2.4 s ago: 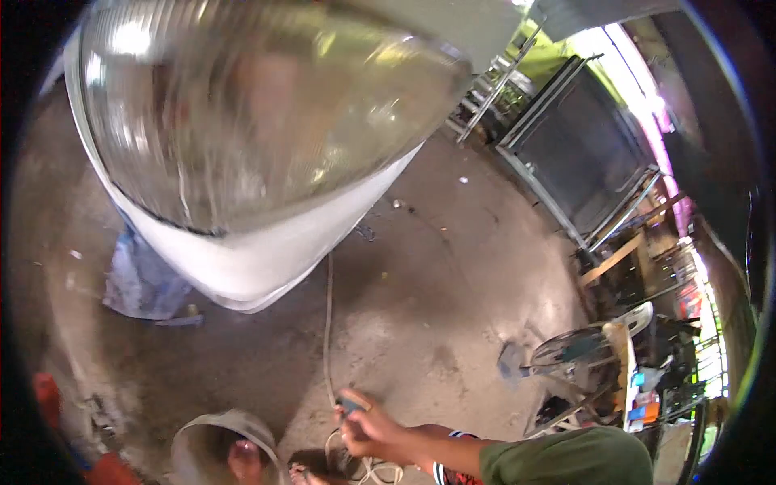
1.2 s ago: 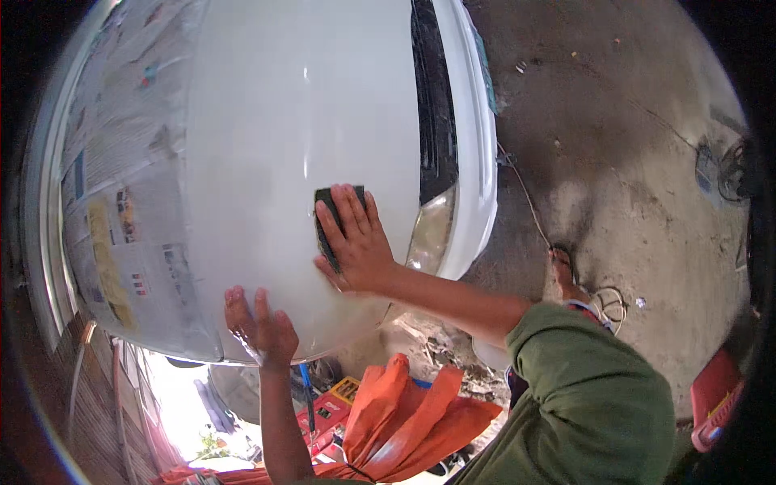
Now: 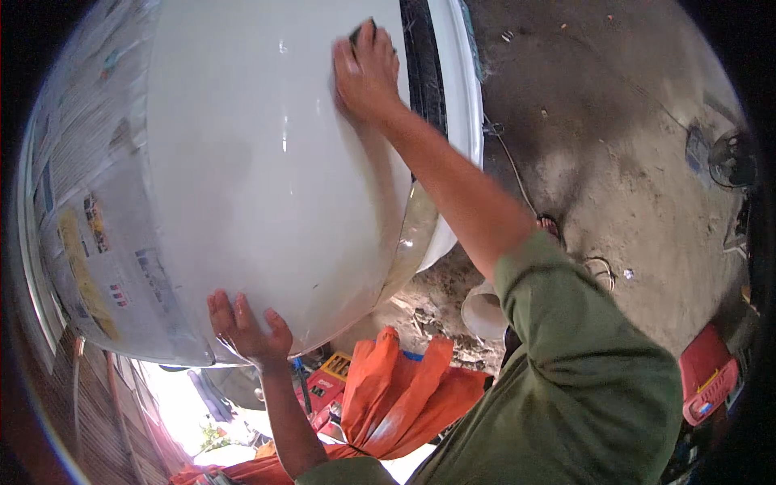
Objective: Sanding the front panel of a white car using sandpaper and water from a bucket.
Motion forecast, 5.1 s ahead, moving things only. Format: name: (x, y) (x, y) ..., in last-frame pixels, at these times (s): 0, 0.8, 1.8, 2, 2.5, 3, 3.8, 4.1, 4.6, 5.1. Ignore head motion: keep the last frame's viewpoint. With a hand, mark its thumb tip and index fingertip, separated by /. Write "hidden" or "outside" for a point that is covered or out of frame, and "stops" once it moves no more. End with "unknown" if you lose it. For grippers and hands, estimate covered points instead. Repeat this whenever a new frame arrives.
yellow-backed sandpaper sheet: (365, 36) (390, 56) (399, 115) (401, 130) (459, 370) (445, 433) (434, 461) (439, 450) (490, 330) hidden
left hand: (265, 308)/(240, 290) (265, 313)/(237, 295) (241, 307)/(226, 291) (243, 305)/(231, 293) (453, 386)/(452, 382) (440, 441)/(427, 440) (417, 458)/(407, 445) (419, 452)/(414, 438) (480, 345)/(474, 340) (494, 296)/(490, 292)
right hand: (333, 67)/(351, 27) (369, 66)/(398, 46) outside (405, 125)/(398, 114) (466, 360)/(448, 356) (454, 427)/(449, 418) (444, 477)/(439, 464) (452, 456)/(451, 448) (529, 348)/(530, 333) (519, 329)/(520, 323)

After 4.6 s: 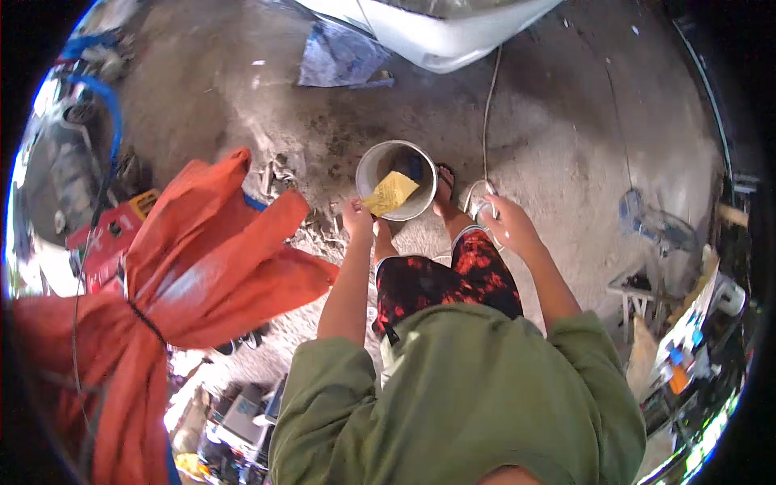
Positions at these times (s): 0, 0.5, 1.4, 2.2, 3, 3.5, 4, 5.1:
narrow folded black sandpaper: hidden hidden (390, 189) (410, 204) hidden hidden hidden hidden
dark grey sandpaper sheet: hidden hidden hidden hidden (370, 176) (382, 185) (392, 165) (410, 175)
left hand: (368, 206)/(360, 197) (380, 176)/(376, 171) (387, 199)/(386, 195) (384, 158)/(383, 153) (370, 176)/(369, 178) (385, 183)/(384, 189) (360, 149)/(364, 151) (394, 177)/(395, 166)
right hand: (485, 214)/(490, 196) (425, 210)/(426, 207) (401, 194)/(404, 192) (413, 206)/(419, 203) (394, 187)/(397, 176) (395, 198)/(396, 190) (426, 153)/(423, 154) (453, 174)/(421, 169)

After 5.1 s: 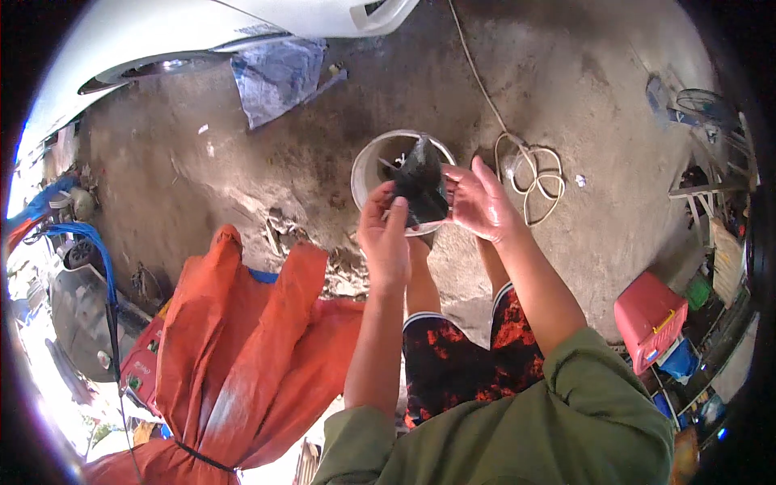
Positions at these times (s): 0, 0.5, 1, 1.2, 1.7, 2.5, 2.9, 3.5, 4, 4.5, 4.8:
dark grey sandpaper sheet: (420, 184) (483, 212) (465, 192) (467, 174) (480, 169) (453, 171) (453, 161) (470, 152) (475, 148) (463, 150) (457, 152)
folded dark sandpaper piece: hidden hidden hidden hidden hidden (381, 186) (392, 197) hidden hidden hidden hidden
left hand: (400, 197)/(394, 180) (477, 224)/(479, 211) (424, 197)/(422, 198) (391, 204)/(389, 205) (411, 191)/(401, 187) (367, 193)/(373, 195) (393, 201)/(385, 195) (393, 179)/(402, 178) (433, 177)/(427, 166) (414, 184)/(409, 179) (421, 195)/(412, 185)
right hand: (479, 157)/(431, 167) (482, 203)/(466, 181) (480, 190)/(472, 180) (482, 173)/(480, 165) (494, 166)/(490, 160) (462, 162)/(465, 157) (466, 149)/(464, 146) (482, 141)/(476, 141) (484, 139)/(483, 138) (473, 145)/(475, 139) (471, 140)/(470, 137)

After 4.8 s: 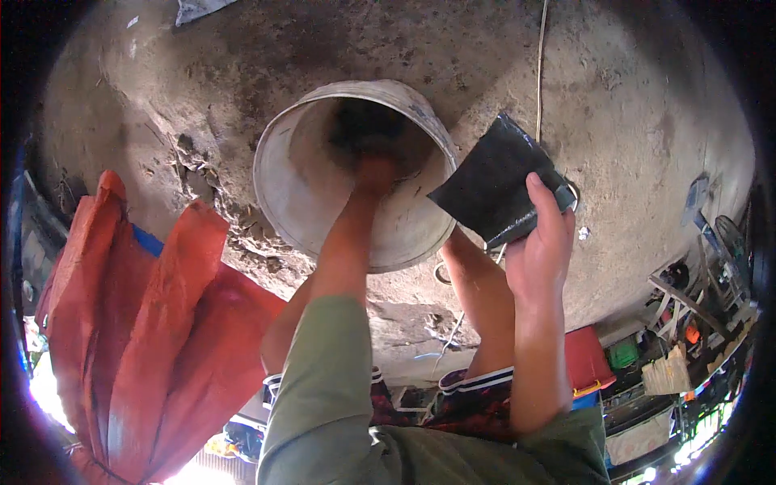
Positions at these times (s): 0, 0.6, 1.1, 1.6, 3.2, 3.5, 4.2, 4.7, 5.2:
dark grey sandpaper sheet: (500, 182) (503, 181) (486, 174) (504, 178) (448, 335) outside hidden hidden hidden
dark grey sandpaper sheet: hidden hidden hidden hidden (334, 332) outside hidden hidden hidden
left hand: (396, 169)/(389, 151) (415, 168)/(420, 147) (373, 141)/(373, 124) (400, 135)/(396, 112) (318, 328)/(313, 311) unknown
right hand: (539, 181)/(532, 166) (535, 173)/(530, 163) (525, 166)/(512, 155) (536, 167)/(530, 160) (448, 328)/(445, 301) outside unknown

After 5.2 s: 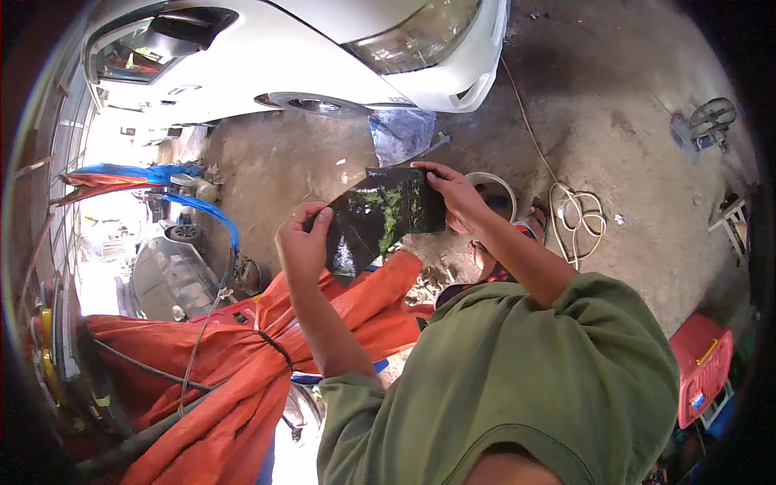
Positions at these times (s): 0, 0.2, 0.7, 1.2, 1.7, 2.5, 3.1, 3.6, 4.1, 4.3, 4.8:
dark grey sandpaper sheet: (410, 200) (411, 200) (382, 288) (472, 388) (520, 431) (528, 452) (510, 434) (511, 443) (505, 443) (502, 452) (508, 448)
dark grey sandpaper sheet: (359, 228) (333, 234) (362, 311) (477, 408) (528, 438) (532, 457) (493, 444) hidden hidden hidden hidden
left hand: (324, 210)/(323, 209) (297, 217)/(298, 216) (335, 292)/(334, 291) (452, 408)/(456, 407) (507, 447)/(510, 445) (514, 464)/(503, 469) (510, 442)/(508, 436) (505, 454)/(508, 447) (505, 457)/(508, 449) (501, 468)/(503, 458) (505, 463)/(503, 455)
right hand: (427, 174)/(412, 167) (432, 172)/(417, 166) (365, 262)/(353, 269) (443, 390)/(443, 402) (495, 434)/(495, 440) (519, 452)/(505, 459) (506, 437)/(492, 428) (503, 443)/(507, 439) (488, 435)/(499, 432) (484, 442)/(499, 438) (493, 441)/(505, 435)

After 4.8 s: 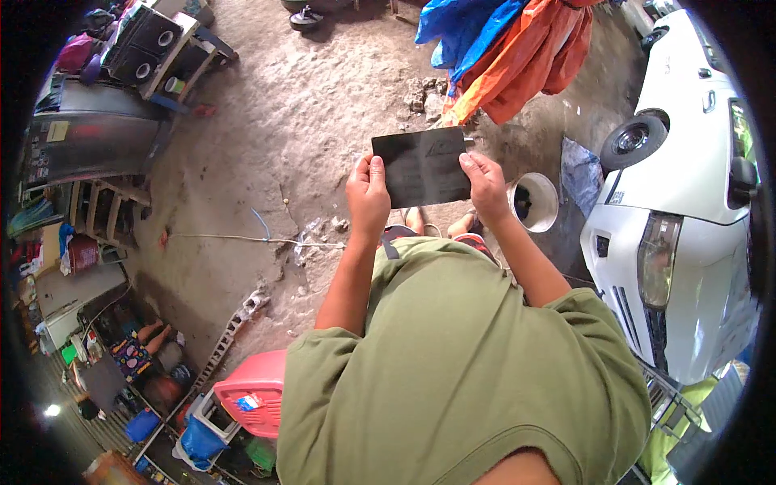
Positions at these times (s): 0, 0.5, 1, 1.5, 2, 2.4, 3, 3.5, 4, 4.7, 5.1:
dark grey sandpaper sheet: (421, 167) (454, 169) (499, 210) (555, 254) (583, 273) (569, 307) (602, 291) (562, 265) (550, 263) (712, 252) hidden
left hand: (376, 156)/(384, 155) (427, 180)/(432, 164) (495, 198)/(480, 181) (549, 248)/(547, 243) (582, 266)/(581, 255) (673, 349)/(665, 361) (690, 333)/(688, 335) (526, 224)/(523, 228) (518, 219)/(516, 221) (728, 285)/(724, 283) (734, 284)/(734, 278)
right hand: (464, 155)/(461, 172) (475, 173)/(466, 178) (516, 214)/(511, 201) (553, 278)/(563, 248) (577, 286)/(575, 278) (572, 312)/(565, 309) (603, 293)/(601, 286) (563, 268)/(567, 264) (548, 262)/(548, 259) (712, 253)/(719, 253) (711, 254)/(719, 255)

